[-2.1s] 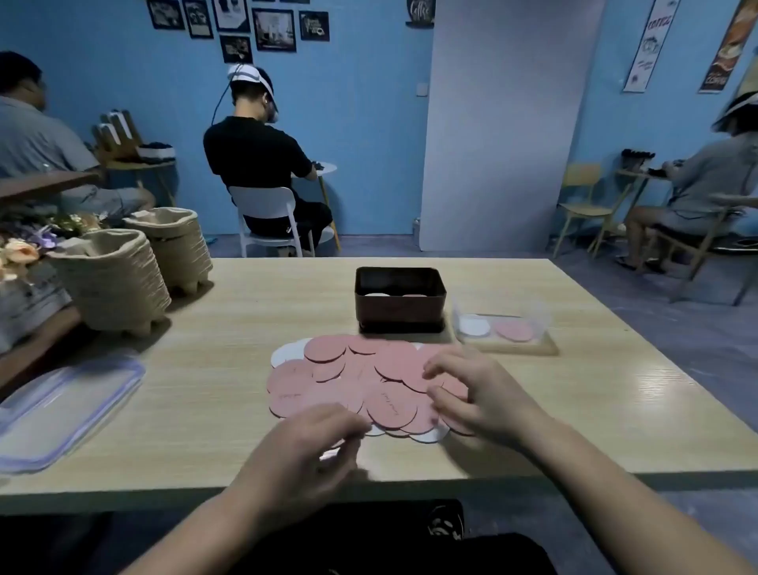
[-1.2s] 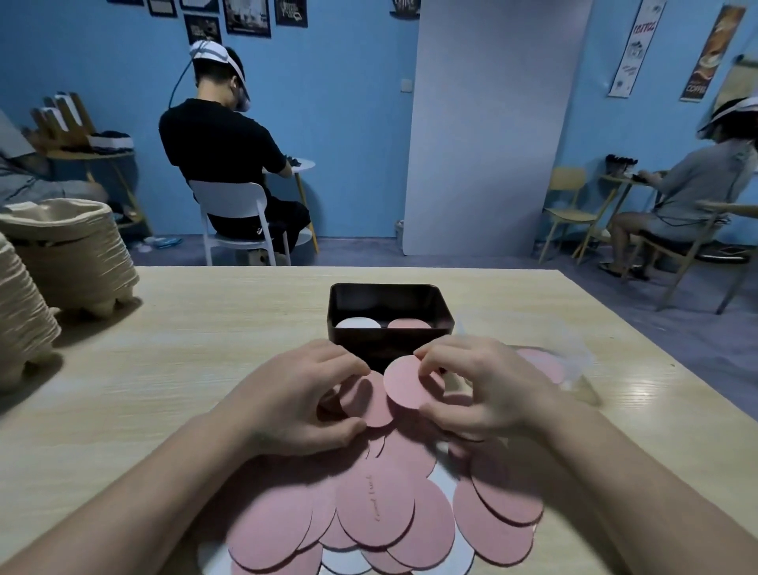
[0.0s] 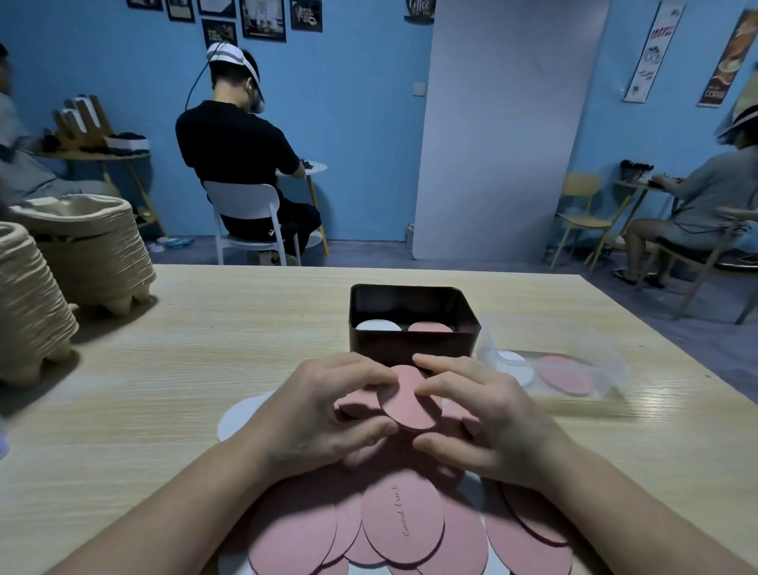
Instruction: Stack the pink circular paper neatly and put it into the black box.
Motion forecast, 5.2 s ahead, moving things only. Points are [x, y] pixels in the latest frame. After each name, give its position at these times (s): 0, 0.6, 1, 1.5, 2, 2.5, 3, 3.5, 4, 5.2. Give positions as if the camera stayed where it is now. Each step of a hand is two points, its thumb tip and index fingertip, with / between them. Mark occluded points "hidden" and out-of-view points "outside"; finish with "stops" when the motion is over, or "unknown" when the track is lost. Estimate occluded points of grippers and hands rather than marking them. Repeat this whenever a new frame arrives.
stack of pink paper circles: [410, 397] [394, 401] [400, 405] [409, 397] [415, 402] [422, 399] [402, 388] [401, 392] [369, 385] [382, 396]
pink paper circle: hidden hidden hidden [358, 401] [367, 402] [380, 393] hidden hidden hidden hidden
left hand: [395, 420]/[394, 385] [382, 425]/[381, 397] [384, 422]/[385, 399] [371, 412]/[374, 382] [374, 423]/[353, 396] [375, 424]/[370, 391] [384, 417]/[387, 377] [378, 421]/[391, 376] [326, 411]/[335, 372] [354, 427]/[344, 385]
right hand: [416, 440]/[420, 396] [392, 442]/[396, 403] [404, 441]/[399, 405] [410, 432]/[415, 402] [414, 436]/[423, 406] [412, 434]/[415, 388] [404, 425]/[415, 390] [398, 428]/[400, 382] [373, 420]/[378, 388] [367, 432]/[371, 389]

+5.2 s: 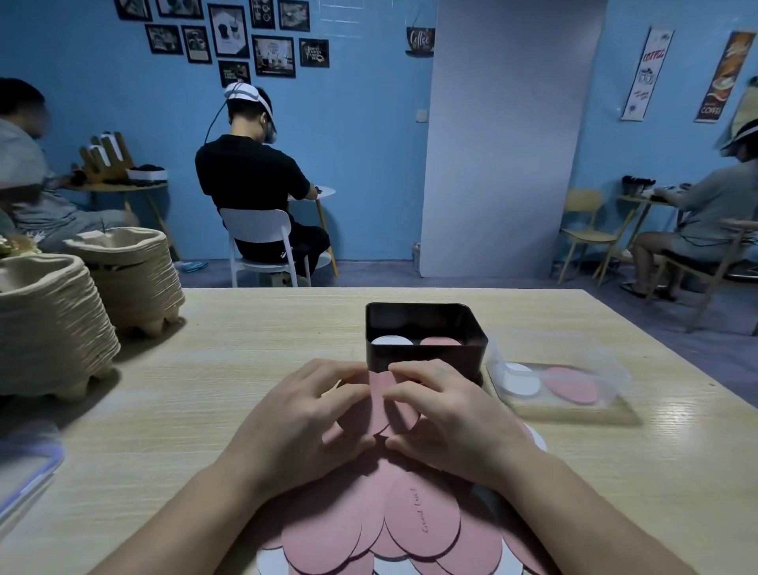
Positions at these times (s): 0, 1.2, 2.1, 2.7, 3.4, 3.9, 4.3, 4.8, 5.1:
stack of pink paper circles: [399, 404] [385, 402] [398, 403] [454, 316] [451, 316] [449, 334] [439, 341] stops
left hand: [374, 433]/[364, 395] [370, 430]/[370, 385] [376, 435]/[376, 390] [401, 377]/[404, 336] [402, 382]/[406, 336] [402, 384]/[407, 337] [400, 379]/[404, 337] [329, 417]/[330, 408] [327, 452]/[333, 407]
right hand: [386, 438]/[389, 399] [389, 439]/[391, 403] [398, 437]/[402, 405] [451, 339]/[462, 322] [445, 336]/[457, 320] [449, 338]/[457, 323] [459, 319]/[466, 318] [413, 393]/[416, 390] [374, 419]/[374, 413]

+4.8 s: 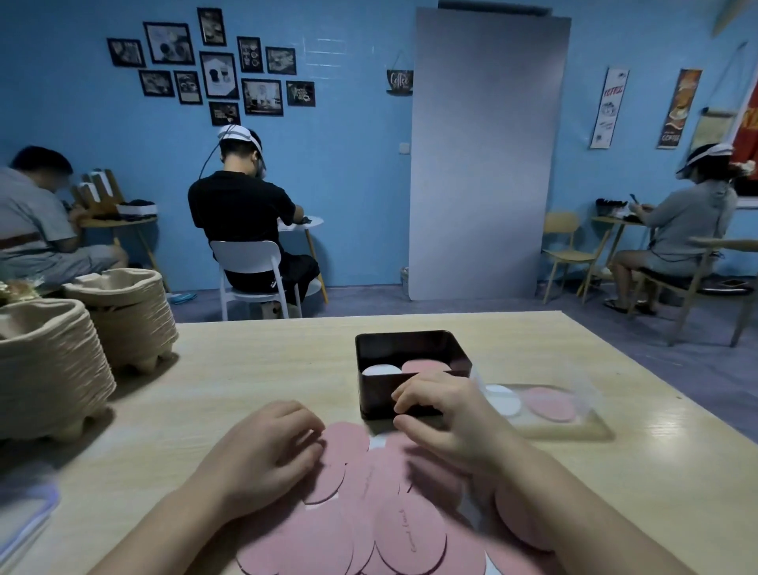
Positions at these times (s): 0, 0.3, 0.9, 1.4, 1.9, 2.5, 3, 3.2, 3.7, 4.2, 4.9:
stack of pink paper circles: [322, 477] [322, 477] [320, 466] [328, 448] [344, 441] [367, 430] [370, 432] [372, 430] [357, 423] [359, 429] [366, 433]
pink paper circle: hidden hidden hidden hidden hidden [321, 445] [318, 414] [334, 411] hidden hidden hidden
left hand: [321, 445]/[322, 436] [319, 479]/[324, 435] [330, 477]/[320, 440] [330, 482]/[331, 425] [341, 471]/[341, 428] [340, 462]/[336, 407] [323, 434]/[313, 397] [336, 438]/[324, 414] [345, 452]/[344, 403] [352, 455]/[345, 421] [321, 458]/[322, 414]
right hand: [399, 418]/[402, 415] [364, 445]/[364, 439] [362, 461]/[359, 447] [361, 460]/[356, 444] [354, 468]/[350, 438] [373, 460]/[376, 431] [373, 461]/[380, 435] [369, 457]/[372, 421] [363, 455]/[369, 427] [358, 463]/[359, 427] [364, 465]/[370, 431]

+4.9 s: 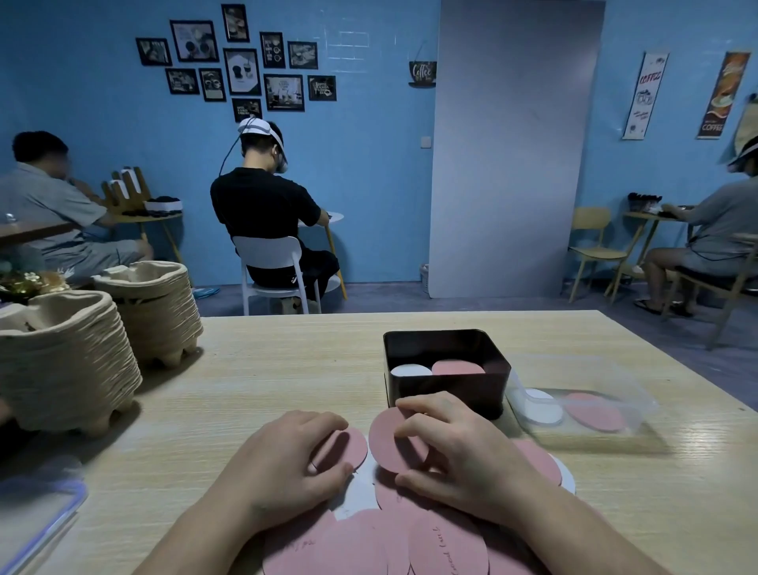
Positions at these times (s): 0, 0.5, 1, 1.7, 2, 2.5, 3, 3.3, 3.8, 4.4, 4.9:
stack of pink paper circles: [398, 440] [402, 434] [404, 432] [392, 434] [387, 438] [368, 447] [359, 469] [361, 475] [376, 463] stops
pink paper circle: [340, 451] [351, 424] [379, 431] hidden hidden hidden hidden hidden hidden hidden hidden
pink paper circle with lettering: hidden hidden hidden hidden hidden hidden [295, 540] [293, 533] [302, 484] [299, 487] [335, 466]
left hand: [350, 465]/[349, 417] [359, 455]/[347, 426] [382, 463]/[374, 419] [376, 470]/[374, 423] [371, 468]/[371, 427] [306, 489]/[306, 460] outside/[300, 507] outside/[298, 505] [308, 514]/[293, 458] [311, 522]/[305, 451] [342, 505]/[326, 458]
right hand: [396, 474]/[402, 438] [397, 470]/[408, 437] [390, 462]/[401, 440] [391, 471]/[402, 436] [389, 476]/[394, 440] [370, 485]/[385, 454] [358, 518]/[374, 477] [363, 523]/[376, 480] [375, 508]/[387, 467] [373, 505]/[386, 470] [365, 503]/[367, 452]

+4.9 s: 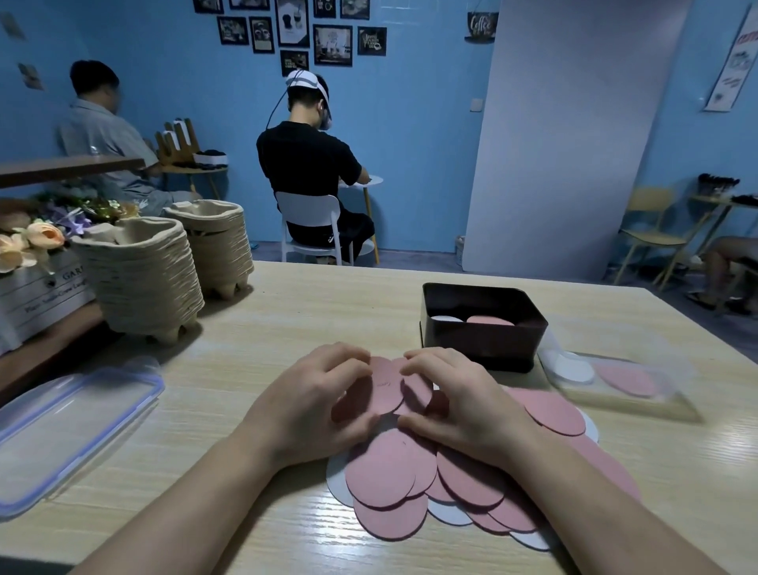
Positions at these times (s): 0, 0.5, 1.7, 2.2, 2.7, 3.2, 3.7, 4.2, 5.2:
stack of pink paper circles: [412, 387] [395, 385] [409, 387] [414, 376] [408, 377] [407, 381] [429, 392] [461, 451] [470, 427]
pink paper circle: hidden hidden [348, 385] [385, 379] hidden hidden hidden hidden hidden
pink paper circle: [380, 471] [380, 471] [380, 471] [380, 471] [380, 471] [380, 471] [380, 471] [379, 475] [426, 433]
left hand: [380, 418]/[367, 379] [387, 415]/[381, 368] [362, 409]/[354, 359] [402, 408]/[396, 354] [395, 403]/[388, 364] [401, 404]/[389, 371] [387, 428]/[387, 388] [390, 518]/[387, 449] [430, 473]/[424, 414]
right hand: [400, 420]/[404, 379] [394, 416]/[412, 394] [404, 424]/[412, 385] [408, 408]/[419, 388] [405, 410]/[427, 385] [405, 414]/[419, 389] [421, 428]/[428, 390] [451, 494]/[456, 446] [454, 462]/[463, 434]

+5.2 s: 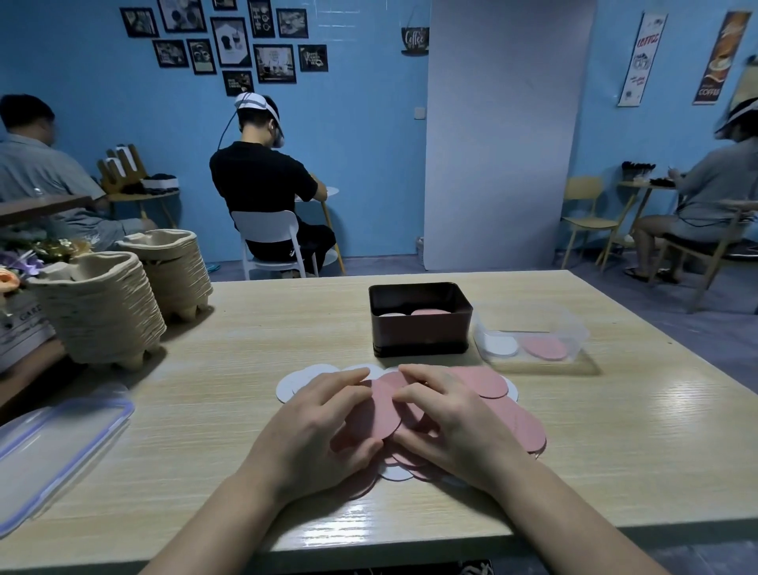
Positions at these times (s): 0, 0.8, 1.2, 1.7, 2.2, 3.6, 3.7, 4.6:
stack of pink paper circles: [404, 400] [390, 405] [391, 398] [414, 348] [443, 277] [434, 306] stops
left hand: [376, 443]/[369, 396] [377, 439]/[373, 397] [372, 425]/[379, 389] [401, 371]/[401, 345] [396, 343]/[394, 318] [380, 345]/[380, 330] [372, 362]/[373, 353] [366, 392]/[370, 382]
right hand: [394, 430]/[402, 407] [386, 439]/[409, 416] [388, 432]/[409, 406] [416, 374]/[423, 353] [441, 294]/[452, 282] [440, 348]/[439, 339] [431, 367]/[431, 361] [402, 444]/[401, 405]

